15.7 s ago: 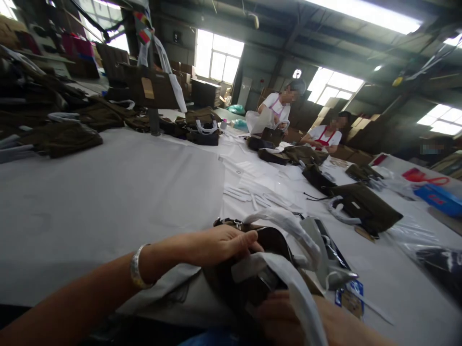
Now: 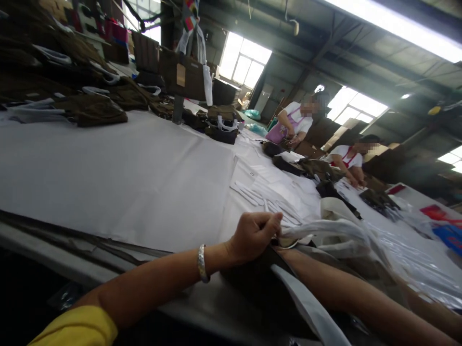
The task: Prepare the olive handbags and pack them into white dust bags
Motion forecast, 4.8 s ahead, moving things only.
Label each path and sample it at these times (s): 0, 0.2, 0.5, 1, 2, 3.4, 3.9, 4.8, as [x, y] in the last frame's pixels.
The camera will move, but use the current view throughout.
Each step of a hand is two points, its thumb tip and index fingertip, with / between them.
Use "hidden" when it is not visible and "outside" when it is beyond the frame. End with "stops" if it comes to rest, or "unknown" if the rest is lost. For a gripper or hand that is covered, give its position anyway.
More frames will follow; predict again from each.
olive handbag with white-wrapped handles: [271, 288] [280, 292] [296, 297] [296, 297] [296, 297] [327, 283] [307, 283] [314, 294]
off-white cloth dust bag: hidden [364, 239] [382, 333] outside [404, 315] hidden hidden hidden
left hand: [285, 215]/[281, 240] [293, 232]/[275, 242] outside outside [381, 325]/[442, 310] unknown

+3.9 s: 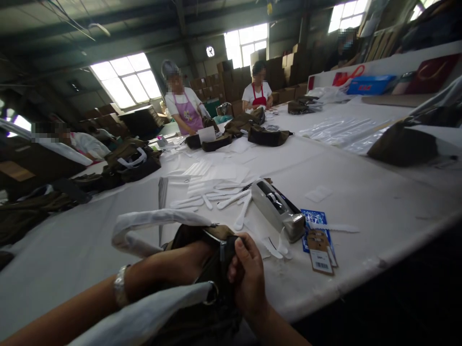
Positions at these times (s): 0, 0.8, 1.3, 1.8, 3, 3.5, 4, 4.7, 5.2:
olive handbag with white-wrapped handles: [199, 284] [188, 302] [178, 301] [170, 292] outside [136, 345] [99, 334] [120, 327] [122, 333]
left hand: [220, 274]/[225, 263] [224, 254]/[228, 250] [196, 254]/[202, 258] [73, 304]/[94, 307] [104, 304]/[132, 288] [137, 295]/[150, 259] outside [88, 240]/[98, 257] [93, 242]/[109, 254]
right hand: [237, 240]/[234, 247] [231, 232]/[235, 230] [230, 230]/[236, 227] [236, 217]/[242, 216] outside/[183, 282] [197, 263]/[188, 254] [229, 219]/[229, 217] [233, 218]/[235, 214] [232, 205]/[234, 201]

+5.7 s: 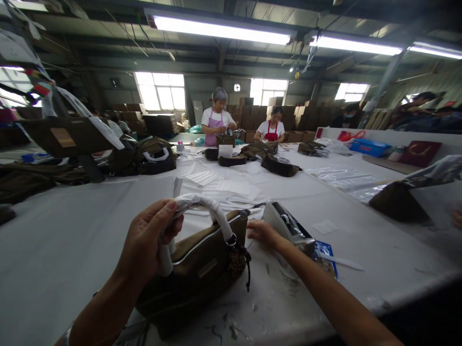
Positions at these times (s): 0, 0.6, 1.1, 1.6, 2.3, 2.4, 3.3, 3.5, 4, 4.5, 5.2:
olive handbag with white-wrapped handles: [196, 274] [197, 272] [195, 277] [195, 289] [169, 326] [164, 344] outside outside outside outside [194, 307]
white serrated plastic handle tie: hidden hidden hidden [268, 260] [235, 286] [222, 295] [210, 241] [199, 224] [207, 227] [206, 240] [211, 278]
left hand: [178, 203]/[178, 220] [178, 204]/[178, 220] [177, 205]/[176, 224] [184, 204]/[183, 223] [186, 210]/[198, 232] [188, 219]/[202, 231] [195, 210]/[199, 203] [198, 216]/[197, 202] [199, 253]/[206, 235] [207, 246]/[203, 216] [206, 245]/[205, 215]

